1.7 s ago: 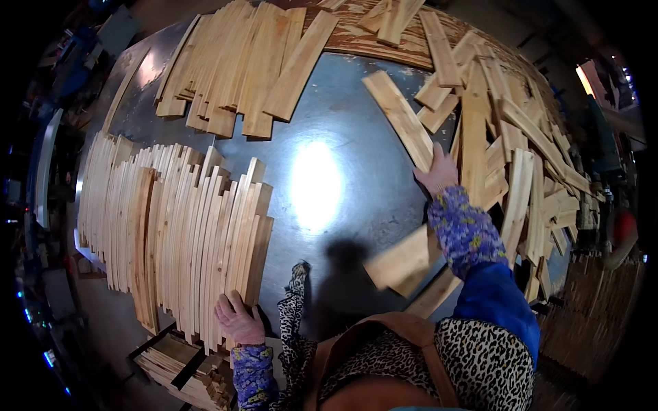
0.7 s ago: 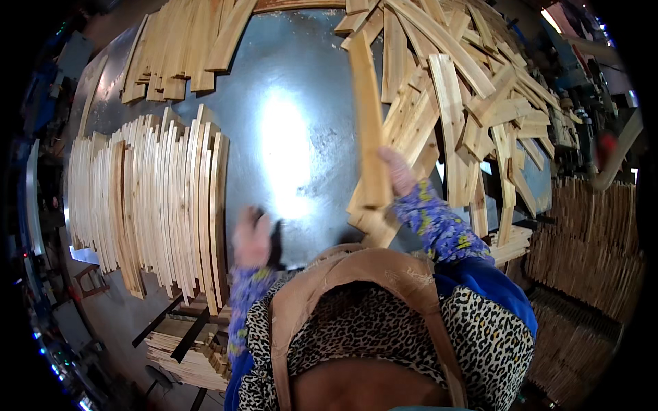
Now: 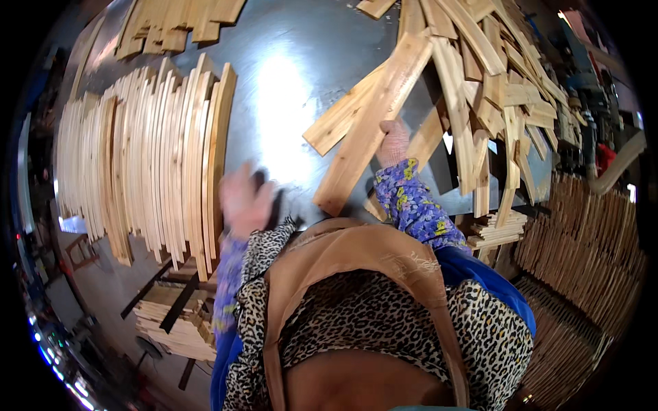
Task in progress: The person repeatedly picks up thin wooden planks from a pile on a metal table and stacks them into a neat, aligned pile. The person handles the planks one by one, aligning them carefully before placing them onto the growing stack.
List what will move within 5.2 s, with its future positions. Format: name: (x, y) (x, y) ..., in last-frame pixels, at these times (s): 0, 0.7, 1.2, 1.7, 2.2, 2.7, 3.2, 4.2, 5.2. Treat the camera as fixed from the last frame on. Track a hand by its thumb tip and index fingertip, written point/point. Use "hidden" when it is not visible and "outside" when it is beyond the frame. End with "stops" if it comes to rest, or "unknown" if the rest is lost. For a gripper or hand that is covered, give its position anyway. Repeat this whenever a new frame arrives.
yellowish wooden plank: (217, 154) (217, 154) (217, 154) (172, 126) (117, 146) (109, 140) (112, 184) stops
reddish-brown streaked plank: (109, 182) (109, 182) (109, 182) (109, 182) (132, 166) (164, 148) (208, 127) (432, 82) (520, 222)
long tan wooden plank: (374, 121) (215, 166) (215, 166) hidden hidden hidden hidden hidden hidden
knotty yellow wooden plank: (345, 109) (339, 110) (235, 137) hidden hidden hidden hidden hidden hidden
pale wooden plank: hidden (380, 128) (380, 128) (380, 128) (391, 108) (320, 108) (221, 105) hidden hidden
left hand: (270, 187)/(253, 169) (289, 169)/(271, 154) (229, 201)/(213, 185) (169, 191)/(158, 188) (127, 194)/(104, 190) (127, 191)/(109, 187) (178, 153)/(172, 132) (357, 167)/(346, 146) (508, 166)/(521, 153)
right hand: (380, 122)/(378, 106) (337, 101)/(338, 104) (233, 79)/(244, 56) (249, 172)/(244, 159) (406, 136)/(417, 102) (319, 88)/(336, 91) (195, 117)/(188, 114) (435, 97)/(442, 81) (496, 222)/(495, 223)

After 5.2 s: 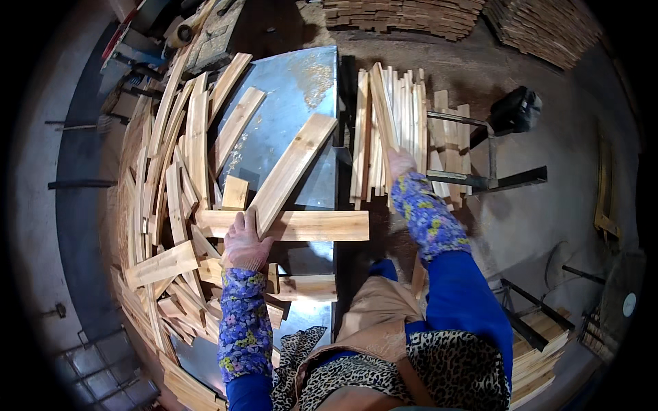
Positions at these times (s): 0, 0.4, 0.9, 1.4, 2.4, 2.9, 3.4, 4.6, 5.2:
light tan wooden plank: (291, 173) (257, 214) outside outside hidden hidden hidden hidden hidden
tan wooden plank: hidden hidden hidden (234, 349) (256, 391) outside outside hidden hidden
light wooden plank: hidden hidden hidden hidden (197, 367) (201, 376) (231, 405) hidden hidden
long knotty wooden plank: hidden hidden hidden hidden hidden (170, 315) (212, 346) outside outside
tan wooden plank: hidden hidden hidden hidden hidden hidden hidden (199, 339) (268, 389)
long pale wooden plank: hidden hidden hidden hidden hidden hidden hidden (148, 302) (179, 339)
left hand: (270, 242)/(248, 211) (273, 308)/(246, 285) outside (273, 400)/(271, 395) (286, 398)/(291, 396) (273, 401)/(266, 403) (281, 394)/(269, 389) (270, 397)/(252, 401) (302, 406)/(293, 409)
right hand: (388, 161)/(392, 153) (379, 173)/(383, 170) (356, 297)/(363, 291) (269, 365)/(272, 356) (287, 381)/(290, 374) (227, 361)/(232, 351) (211, 348)/(214, 339) (204, 359)/(206, 351) (174, 315)/(180, 307)

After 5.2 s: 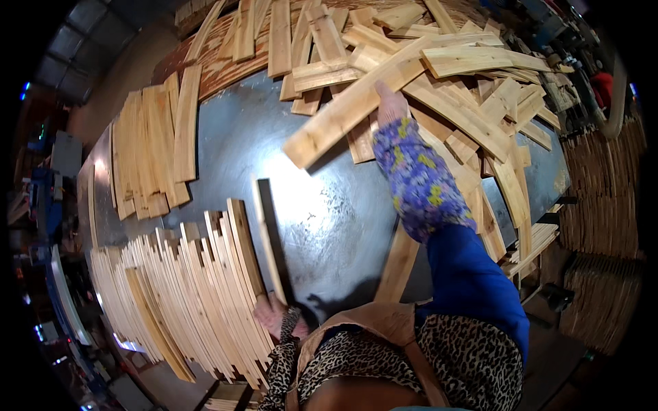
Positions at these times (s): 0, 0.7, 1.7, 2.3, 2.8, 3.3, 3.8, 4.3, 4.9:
tan wooden plank: (269, 245) (256, 266) hidden hidden hidden hidden hidden hidden hidden
long pale wooden plank: (365, 98) (281, 261) hidden hidden hidden hidden hidden hidden hidden
long tan wooden plank: hidden (372, 184) (264, 250) hidden hidden hidden hidden hidden hidden
light wooden plank: hidden hidden (304, 185) (274, 238) (265, 242) hidden hidden hidden hidden
long pale wooden plank: hidden (330, 90) (330, 90) (306, 178) (271, 230) (271, 230) hidden hidden hidden
pale wooden plank: hidden hidden hidden (330, 82) (327, 64) (292, 126) (280, 199) (280, 229) (284, 224)
pale wooden plank: hidden hidden hidden hidden hidden (291, 32) (288, 59) (291, 230) (288, 210)
light wooden plank: hidden hidden hidden hidden hidden hidden hidden (332, 225) (307, 207)
yellowish wooden plank: hidden hidden hidden hidden (391, 87) (391, 87) (391, 87) (391, 87) (388, 52)
left hand: (290, 303)/(269, 294) (293, 307)/(275, 294) (316, 245)/(305, 232) (298, 297)/(280, 287) (298, 310)/(275, 291) (305, 187)/(310, 188) (310, 275)/(312, 270) (338, 284)/(315, 268) (322, 281)/(297, 265)
right hand: (376, 83)/(375, 87) (376, 188)/(376, 192) (335, 197)/(333, 171) (339, 207)/(339, 197) (319, 133)/(322, 109) (317, 126)/(317, 120) (308, 96)/(343, 74) (340, 295)/(339, 271) (382, 100)/(387, 77)

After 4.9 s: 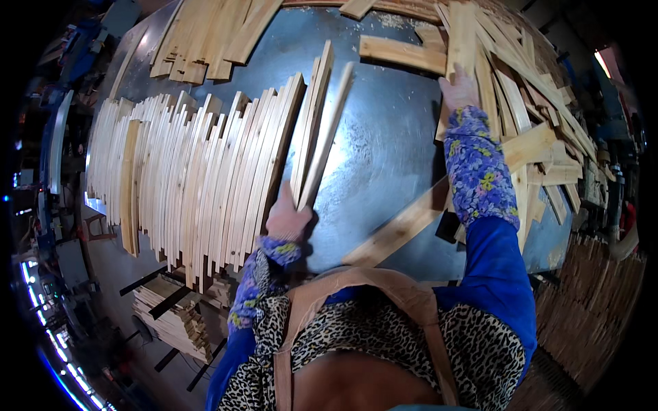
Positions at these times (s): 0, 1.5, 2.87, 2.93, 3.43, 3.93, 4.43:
yellowish wooden plank: (462, 43) (296, 185) hidden hidden hidden hidden hidden
wide pale wooden plank: hidden hidden (482, 72) (482, 76) (390, 148) (292, 194) hidden
tan wooden plank: hidden hidden hidden hidden hidden (359, 112) (291, 187)
left hand: (307, 211)/(290, 186) (290, 241)/(263, 223) (236, 148)/(221, 132) (280, 136)/(267, 120) (379, 188)/(376, 176) (338, 187)/(336, 183) (280, 267)/(249, 254)
right hand: (437, 80)/(450, 66) (300, 87)/(310, 78) (485, 119)/(465, 110) (477, 123)/(463, 116) (404, 137)/(397, 111) (374, 148)/(394, 155) (429, 35)/(421, 40)

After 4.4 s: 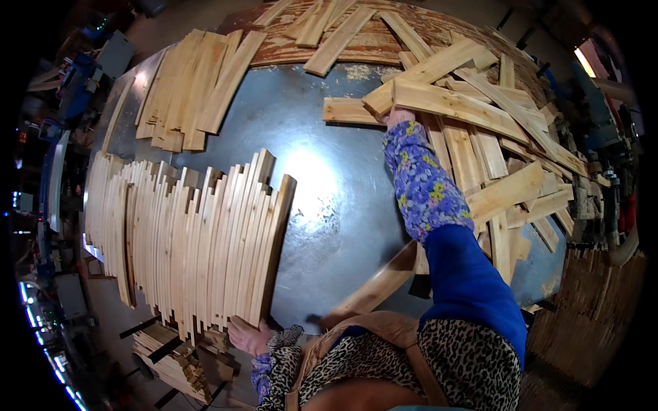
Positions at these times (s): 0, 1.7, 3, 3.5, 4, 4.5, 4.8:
long light wooden plank: (458, 107) (288, 235) hidden hidden hidden hidden hidden
light tan wooden plank: hidden (458, 86) (303, 251) (303, 251) hidden hidden hidden
orange-grained wooden plank: hidden hidden (378, 158) (357, 200) (286, 228) (382, 306) (523, 297)
tan wooden plank: hidden hidden (434, 132) (422, 123) (327, 257) (294, 286) hidden
left hand: (263, 319)/(235, 307) (285, 300)/(266, 281) (345, 277)/(332, 259) (337, 274)/(327, 262) (285, 288)/(287, 272) (309, 322)/(310, 302) (411, 274)/(409, 241)
right hand: (404, 87)/(397, 93) (454, 125)/(476, 105) (395, 229)/(402, 207) (437, 156)/(449, 133) (327, 299)/(350, 269) (458, 287)/(483, 258) (517, 329)/(523, 328)

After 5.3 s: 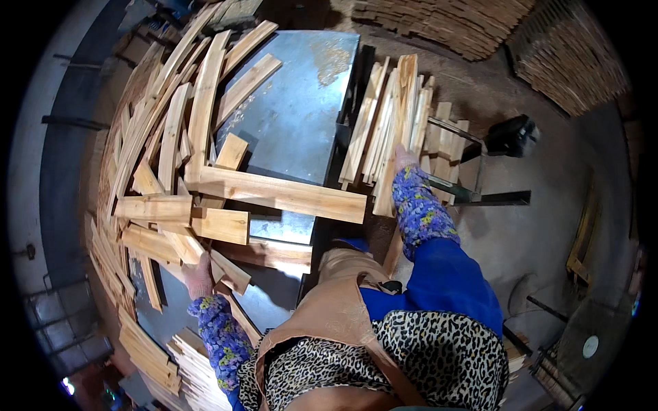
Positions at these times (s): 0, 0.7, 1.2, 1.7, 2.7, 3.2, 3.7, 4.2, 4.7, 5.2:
pale yellow wooden plank: (177, 234) (254, 299) (226, 346) (229, 361) hidden hidden hidden hidden hidden hidden
pale wooden plank: (183, 269) (183, 269) (183, 269) (205, 309) (217, 346) hidden hidden hidden hidden hidden
long tan wooden plank: hidden hidden hidden hidden (171, 306) (233, 326) hidden hidden hidden hidden
bundle of aligned wooden planks: (223, 386) (223, 386) (223, 386) (223, 386) (223, 386) (236, 390) (242, 398) (239, 394) (232, 384) (231, 401)
left hand: (204, 252)/(194, 252) (285, 367)/(279, 363) (270, 375)/(250, 376) (234, 349)/(235, 337) (259, 365)/(239, 362) outside outside outside outside/(248, 403) outside/(223, 401)
right hand: (397, 144)/(405, 153) (371, 125)/(374, 114) (269, 301)/(259, 288) (237, 322)/(239, 317) (153, 310)/(154, 299) (207, 328)/(214, 319) (206, 328)/(213, 317) (191, 333)/(180, 317) (187, 355)/(178, 342) (208, 370)/(206, 356)

